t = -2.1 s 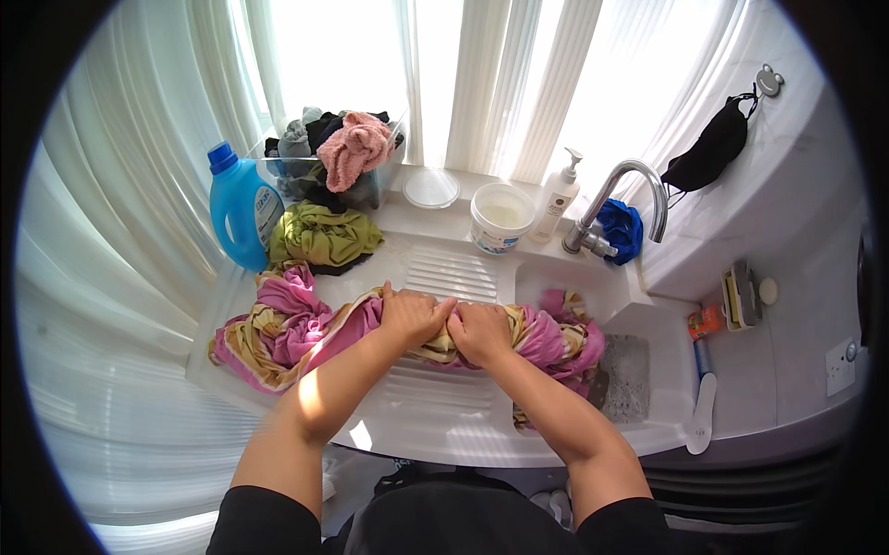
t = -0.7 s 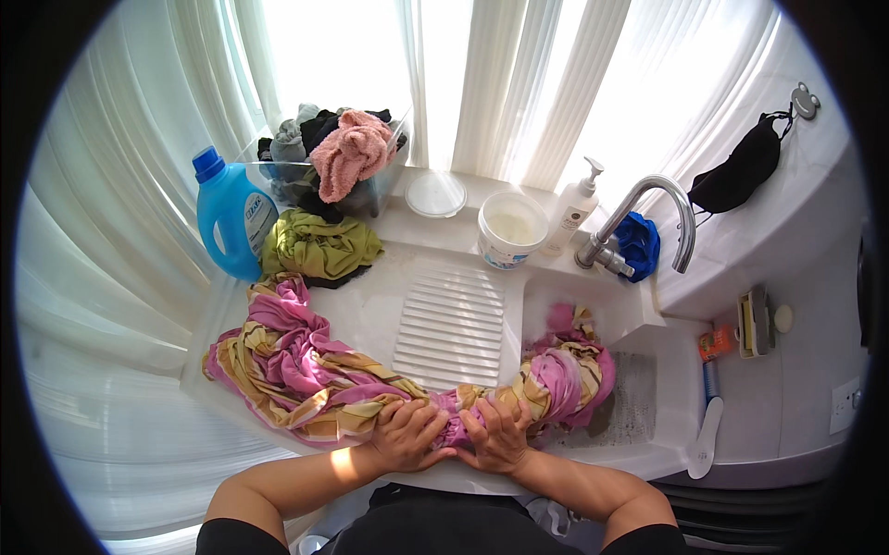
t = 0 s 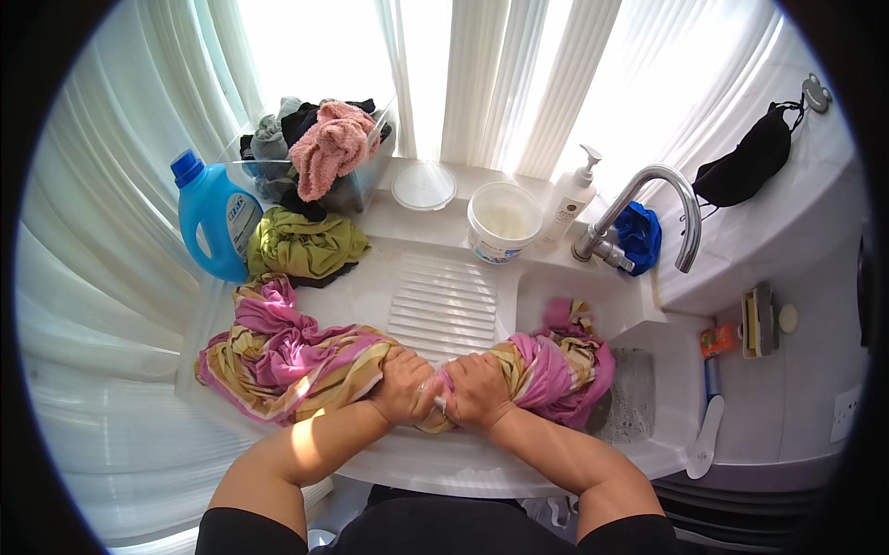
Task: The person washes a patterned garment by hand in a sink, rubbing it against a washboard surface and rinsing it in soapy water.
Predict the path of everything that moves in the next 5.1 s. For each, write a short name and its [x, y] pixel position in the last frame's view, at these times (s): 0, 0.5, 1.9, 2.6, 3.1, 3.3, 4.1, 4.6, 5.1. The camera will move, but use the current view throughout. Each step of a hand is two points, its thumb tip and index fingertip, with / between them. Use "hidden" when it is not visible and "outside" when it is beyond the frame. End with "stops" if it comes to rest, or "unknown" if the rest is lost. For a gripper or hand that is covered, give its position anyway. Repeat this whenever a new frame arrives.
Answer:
pink and yellow patterned cloth: [414, 382] [424, 344] [411, 383] [407, 413] [408, 398] [403, 353] [403, 346] [400, 319] [398, 337]
left hand: [440, 383]/[426, 385] [428, 376]/[416, 326] [420, 396]/[411, 339] [448, 444]/[436, 432] [443, 434]/[429, 391] [434, 324]/[422, 328] [435, 312]/[415, 288] [431, 267]/[424, 261] [434, 279]/[417, 284]
right hand: [435, 391]/[447, 376] [511, 357]/[519, 319] [445, 411]/[468, 365] [451, 438]/[455, 413] [442, 443]/[455, 401] [443, 341]/[454, 332] [439, 322]/[449, 307] [445, 289]/[458, 281] [443, 275]/[450, 268]

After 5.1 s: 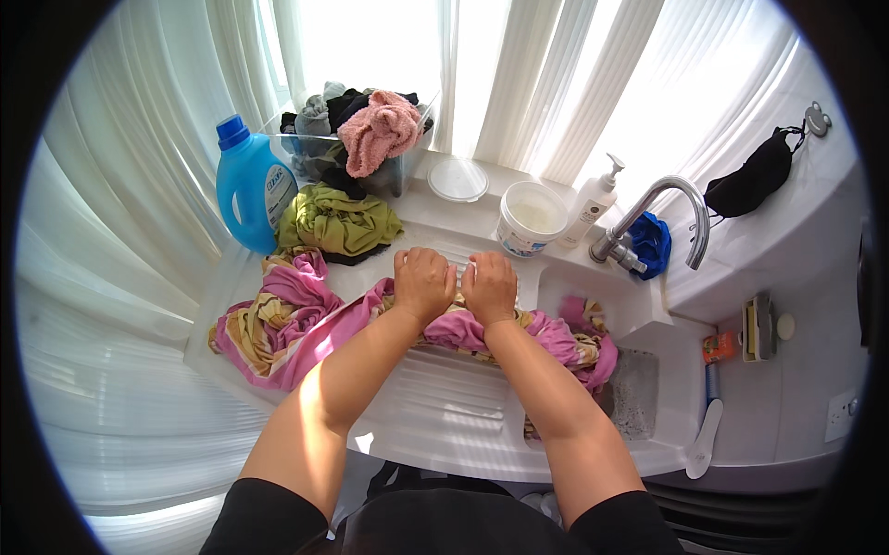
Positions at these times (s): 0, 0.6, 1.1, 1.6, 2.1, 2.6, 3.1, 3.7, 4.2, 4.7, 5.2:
pink and yellow patterned cloth: [420, 322] [417, 308] [415, 349] [418, 376] [424, 387] [423, 357] [427, 323] [431, 332] [426, 356] [430, 341] [441, 405]
left hand: [459, 268]/[441, 273] [445, 265]/[433, 271] [444, 328]/[430, 332] [457, 406]/[441, 382] [460, 419]/[449, 404] [470, 387]/[451, 357] [468, 299]/[448, 287] [471, 312]/[456, 292] [467, 373]/[453, 360] [467, 341]/[453, 346] [459, 382]/[424, 393]
right hand: [467, 265]/[474, 259] [444, 298]/[463, 289] [454, 323]/[466, 330] [449, 402]/[457, 365] [468, 412]/[475, 395] [465, 377]/[472, 342] [470, 313]/[472, 311] [464, 325]/[466, 312] [456, 386]/[471, 358] [454, 367]/[475, 344] [494, 439]/[497, 403]

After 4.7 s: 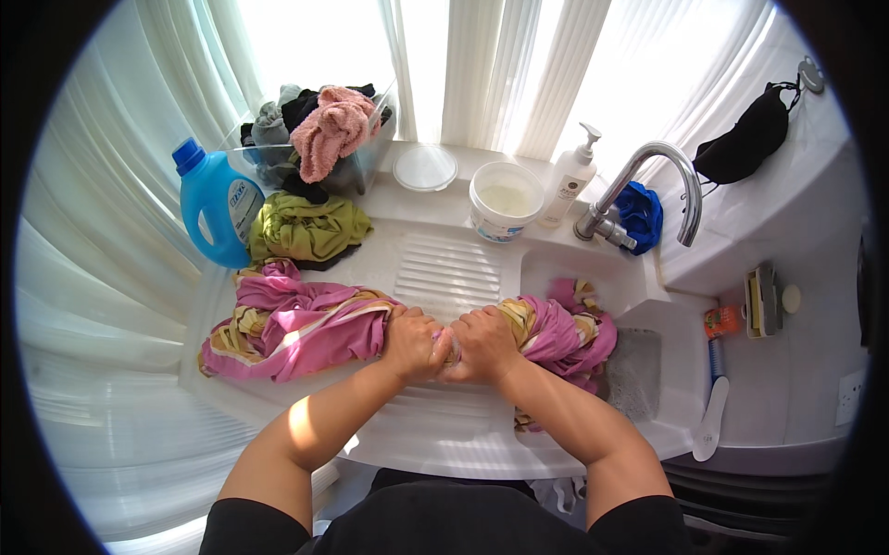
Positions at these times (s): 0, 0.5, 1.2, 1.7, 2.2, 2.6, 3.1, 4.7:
pink and yellow patterned cloth: [411, 340] [427, 406] [410, 351] [406, 347] [437, 340] [472, 341] [458, 343] [477, 327]
left hand: [449, 337]/[437, 343] [443, 381]/[411, 393] [327, 323]/[329, 302] [391, 374]/[397, 343] [343, 275]/[365, 249] [442, 336]/[409, 281] [480, 378]/[495, 304] [496, 346]/[501, 293]
right hand: [439, 365]/[459, 339] [486, 437]/[483, 402] [511, 291]/[521, 280] [532, 327]/[549, 345] [515, 328]/[521, 321] [655, 293]/[645, 290] [593, 345]/[591, 304] [549, 368]/[571, 360]

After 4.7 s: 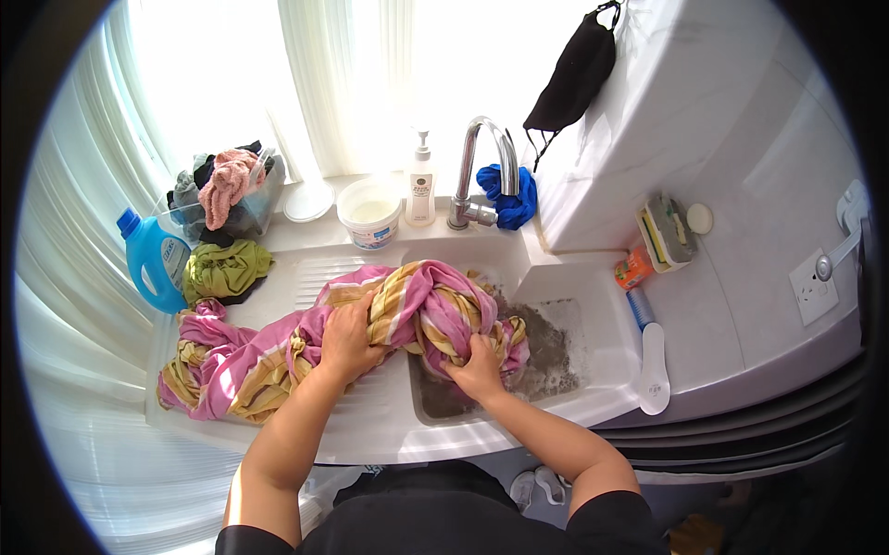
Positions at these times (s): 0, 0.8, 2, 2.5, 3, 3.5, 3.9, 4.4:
pink and yellow patterned cloth: [364, 327] [367, 333] [372, 319] [339, 324] [322, 346] [319, 367] [331, 329] [311, 339]
left hand: [385, 342]/[373, 292] [388, 341]/[376, 298] [332, 300]/[317, 269] [226, 340]/[225, 309] [260, 356]/[246, 322] [319, 350]/[292, 297] [333, 294]/[311, 297] [229, 385]/[222, 333]
right hand: [448, 355]/[467, 343] [498, 332]/[496, 331] [490, 295]/[490, 284] [482, 290]/[479, 281] [376, 314]/[398, 290] [342, 372]/[360, 289] [339, 308]/[353, 288] [340, 324]/[345, 293]

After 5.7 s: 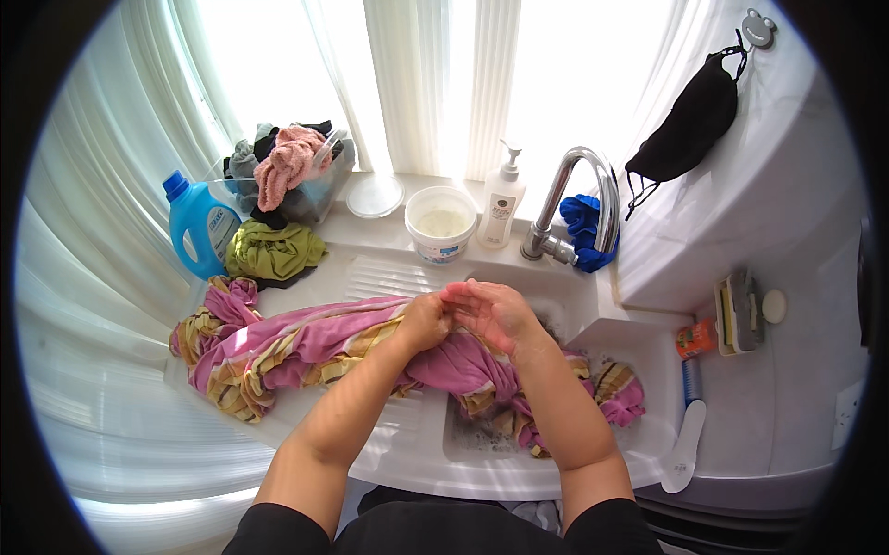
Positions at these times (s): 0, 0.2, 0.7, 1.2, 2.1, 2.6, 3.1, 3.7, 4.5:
pink and yellow patterned cloth: [403, 343] [398, 350] [386, 352] [379, 351] [363, 384] [366, 387] [359, 357] [359, 392] [369, 360]
left hand: [456, 316]/[459, 310] [399, 311]/[391, 293] [393, 328]/[388, 305] [374, 316]/[353, 305] [355, 414]/[348, 360] [373, 412]/[373, 368] [357, 366]/[341, 321] [358, 411]/[359, 376] [376, 333]/[368, 337]
right hand: [471, 278]/[451, 288] [503, 288]/[494, 292] [465, 284]/[450, 293] [406, 315]/[445, 304] [388, 442]/[410, 409] [386, 427]/[390, 374] [377, 383]/[395, 344] [384, 408]/[401, 385] [376, 348]/[396, 342]

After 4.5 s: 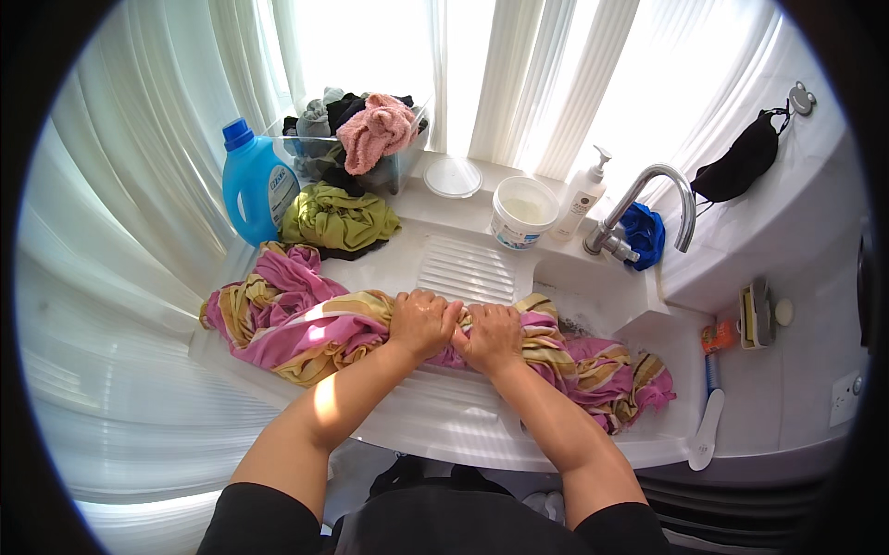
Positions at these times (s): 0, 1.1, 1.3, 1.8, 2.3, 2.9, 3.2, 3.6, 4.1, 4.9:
pink and yellow patterned cloth: [444, 337] [446, 346] [447, 306] [444, 327] [443, 309] [448, 309] [442, 370] [454, 322] [460, 320] [446, 358]
left hand: [455, 310]/[443, 314] [456, 333]/[439, 323] [454, 272]/[440, 274] [450, 270]/[440, 256] [444, 279]/[425, 282] [449, 275]/[436, 269] [443, 406]/[453, 363] [467, 287]/[457, 276] [479, 276]/[465, 279] [470, 370]/[454, 338]
right hand: [455, 325]/[473, 320] [445, 346]/[462, 325] [457, 289]/[475, 288] [464, 277]/[480, 264] [455, 295]/[473, 288] [468, 273]/[481, 269] [461, 400]/[462, 359] [481, 296]/[494, 286] [473, 309]/[488, 301] [461, 366]/[465, 337]

